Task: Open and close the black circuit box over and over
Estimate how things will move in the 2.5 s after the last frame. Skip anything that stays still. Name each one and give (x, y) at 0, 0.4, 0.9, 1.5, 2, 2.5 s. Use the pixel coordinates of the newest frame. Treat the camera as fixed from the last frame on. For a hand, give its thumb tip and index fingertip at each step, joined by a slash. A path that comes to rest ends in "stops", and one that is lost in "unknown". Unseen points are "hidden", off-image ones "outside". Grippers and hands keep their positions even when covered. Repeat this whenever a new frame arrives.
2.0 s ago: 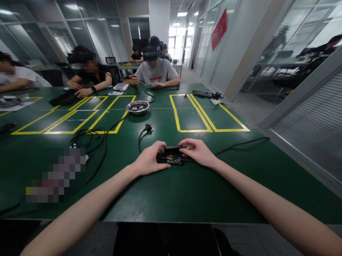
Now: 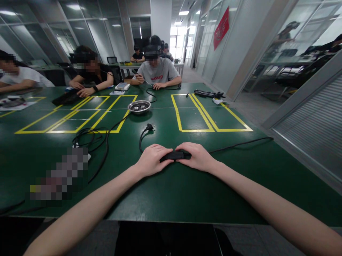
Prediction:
green circuit board with black power cord: (175, 156) (174, 157) (174, 158) (175, 160) (178, 164) (175, 158)
black plastic box lid: (175, 154) (175, 155) (173, 156) (175, 158) (178, 162) (175, 155)
black plastic box base: (175, 158) (174, 159) (174, 160) (175, 162) (178, 167) (174, 160)

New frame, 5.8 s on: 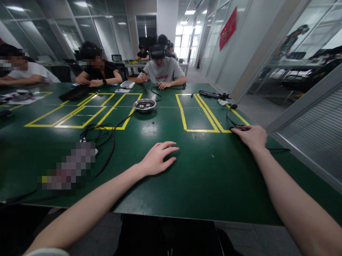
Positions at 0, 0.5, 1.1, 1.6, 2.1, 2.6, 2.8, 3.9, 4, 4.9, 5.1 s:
green circuit board with black power cord: (242, 128) (220, 143) (181, 168) (180, 164) (176, 156) (175, 158) (175, 158) (176, 153) (176, 152) (177, 150) (177, 153)
left hand: (174, 158)/(179, 151) (174, 159)/(179, 154) (181, 177)/(177, 165) (175, 177)/(180, 153) (174, 170)/(178, 151) (173, 162)/(177, 154) (172, 161)/(177, 152) (168, 153)/(172, 150) (168, 152)/(172, 149) (163, 144)/(160, 151) (162, 144)/(155, 154)

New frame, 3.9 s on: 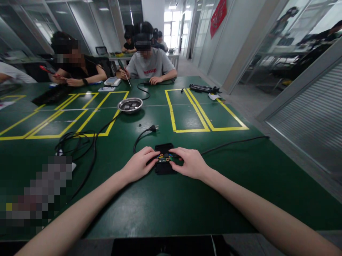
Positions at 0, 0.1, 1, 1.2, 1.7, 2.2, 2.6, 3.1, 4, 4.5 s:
green circuit board with black power cord: (165, 158) (165, 157) (165, 154) (166, 159) (166, 166) (167, 167) (168, 170) (167, 167) (167, 162) (168, 165)
black plastic box lid: (164, 148) (164, 148) (164, 148) (164, 148) (164, 148) (164, 148) (164, 148) (164, 148) (167, 156) (168, 163)
left hand: (156, 159)/(161, 155) (156, 158)/(161, 154) (150, 150)/(148, 158) (149, 151)/(142, 162) (154, 159)/(142, 170) (156, 160)/(146, 170) (158, 163)/(149, 172) (156, 158)/(148, 166) (163, 170)/(163, 142) (162, 171)/(166, 148)
right hand: (171, 162)/(168, 153) (171, 161)/(168, 151) (181, 149)/(186, 157) (182, 150)/(189, 161) (180, 157)/(188, 166) (180, 159)/(188, 167) (177, 159)/(185, 166) (175, 157)/(181, 163) (174, 151)/(168, 140) (175, 156)/(173, 151)

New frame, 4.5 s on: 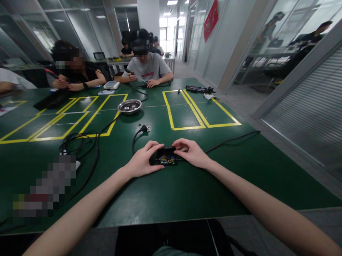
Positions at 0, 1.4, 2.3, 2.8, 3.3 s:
black plastic box lid: (166, 151) (167, 156) (170, 158) (169, 159) (165, 161)
left hand: (162, 166)/(165, 145) (165, 162)/(166, 153) (167, 163)/(168, 156) (168, 164)/(168, 155) (170, 164)/(167, 165)
right hand: (174, 152)/(172, 148) (169, 162)/(167, 157) (172, 162)/(170, 159) (170, 162)/(167, 159) (173, 166)/(169, 164)

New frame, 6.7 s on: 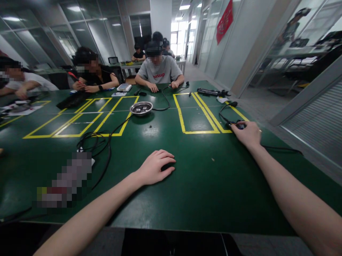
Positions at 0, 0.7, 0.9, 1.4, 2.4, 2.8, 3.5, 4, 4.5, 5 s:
green circuit board with black power cord: (239, 125) (237, 125) (236, 125) (236, 125) (226, 129) (178, 174) (182, 166) (182, 166) (182, 162) (180, 162)
black plastic box lid: (166, 166) (167, 167) (166, 166) (166, 167) (166, 167) (168, 170) (177, 151) stops
black plastic box base: hidden hidden hidden hidden hidden (181, 187) (180, 174) stops
left hand: (174, 169)/(177, 165) (173, 169)/(175, 166) (173, 169)/(176, 166) (173, 169)/(175, 167) (173, 169)/(175, 167) (179, 181)/(178, 165) (178, 177)/(179, 161) (176, 171)/(174, 167) (173, 163)/(173, 163) (171, 159)/(174, 158)
right hand: (231, 125)/(236, 125) (228, 126)/(233, 127) (228, 126)/(232, 126) (230, 125)/(235, 124) (220, 130)/(223, 127) (179, 179)/(171, 172) (187, 168)/(179, 163) (182, 173)/(175, 162) (181, 165)/(179, 160) (180, 166)/(176, 158)

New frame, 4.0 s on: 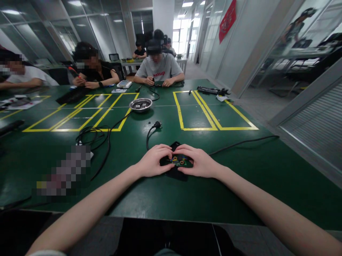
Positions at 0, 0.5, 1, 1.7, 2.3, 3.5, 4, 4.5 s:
green circuit board with black power cord: (179, 161) (179, 158) (177, 157) (174, 152) (173, 158) stops
left hand: (173, 166)/(171, 162) (170, 158)/(170, 159) (168, 154)/(172, 153) (166, 150)/(170, 148) (161, 148)/(152, 158) (165, 150)/(159, 158) stops
right hand: (179, 168)/(172, 157) (178, 161)/(176, 156) (177, 162)/(173, 153) (179, 153)/(176, 147) (188, 147)/(200, 157) (184, 151)/(187, 157) (183, 148)/(186, 154) (183, 149)/(185, 153)

